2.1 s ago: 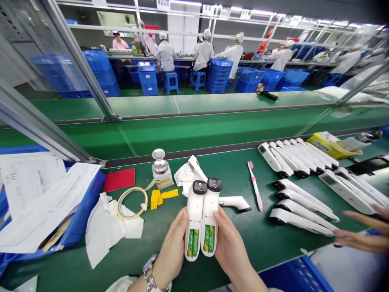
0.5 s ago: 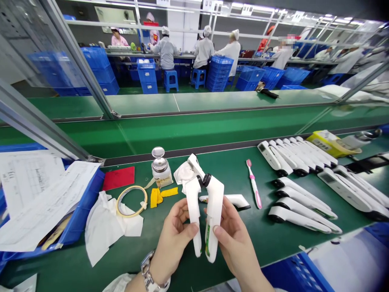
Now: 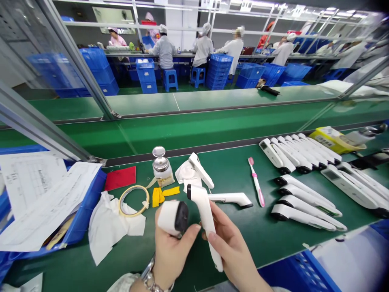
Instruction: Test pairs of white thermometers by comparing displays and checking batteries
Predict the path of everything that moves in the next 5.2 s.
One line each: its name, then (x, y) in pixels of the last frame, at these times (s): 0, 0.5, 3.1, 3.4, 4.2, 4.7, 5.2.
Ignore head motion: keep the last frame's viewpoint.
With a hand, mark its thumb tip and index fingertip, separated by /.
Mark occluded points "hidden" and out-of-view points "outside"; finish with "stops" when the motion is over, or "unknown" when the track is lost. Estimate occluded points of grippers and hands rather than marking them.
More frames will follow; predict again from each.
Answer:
white thermometer: (171, 221) (159, 207) hidden hidden hidden hidden hidden
white thermometer: (207, 223) (193, 230) hidden hidden hidden hidden hidden
white thermometer: (302, 218) (302, 218) (286, 227) (257, 223) (181, 211) (193, 232) (188, 232)
white thermometer: (310, 211) (310, 211) (293, 214) hidden hidden (208, 226) (202, 222)
left hand: (193, 221)/(179, 212) (181, 207)/(166, 200) unknown
right hand: (209, 228)/(208, 201) (194, 239)/(194, 209) (286, 233)/(287, 225) unknown

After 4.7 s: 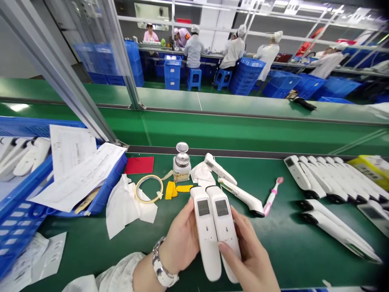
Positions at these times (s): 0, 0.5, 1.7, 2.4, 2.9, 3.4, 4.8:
white thermometer: (207, 233) (202, 231) (203, 230) (202, 230) (200, 225) (200, 226) (204, 227)
white thermometer: (226, 231) (220, 226) (222, 228) (221, 227) (212, 224) (219, 223) (228, 233)
left hand: (195, 197)/(215, 196) (190, 194)/(208, 193) (191, 197)/(207, 196) (191, 197)/(210, 199) (202, 204)/(202, 193) (206, 208)/(203, 198) (207, 211)/(208, 191)
right hand: (224, 238)/(229, 209) (236, 246)/(230, 219) (222, 255)/(223, 222) (216, 253)/(222, 218) (215, 258)/(221, 224) (214, 248)/(223, 217) (237, 242)/(232, 221)

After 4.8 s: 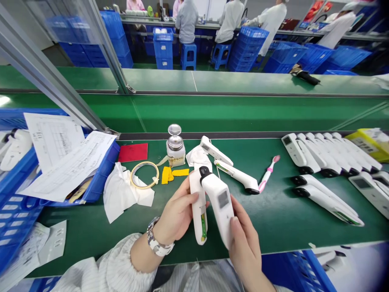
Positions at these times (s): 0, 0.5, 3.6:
white thermometer: (198, 207) (208, 214) hidden
white thermometer: (325, 204) (325, 204) (200, 205)
left hand: (201, 192)/(202, 173) (207, 211)/(218, 203) (200, 199)/(207, 186)
right hand: (231, 218)/(227, 200) (228, 209)/(216, 199) unknown

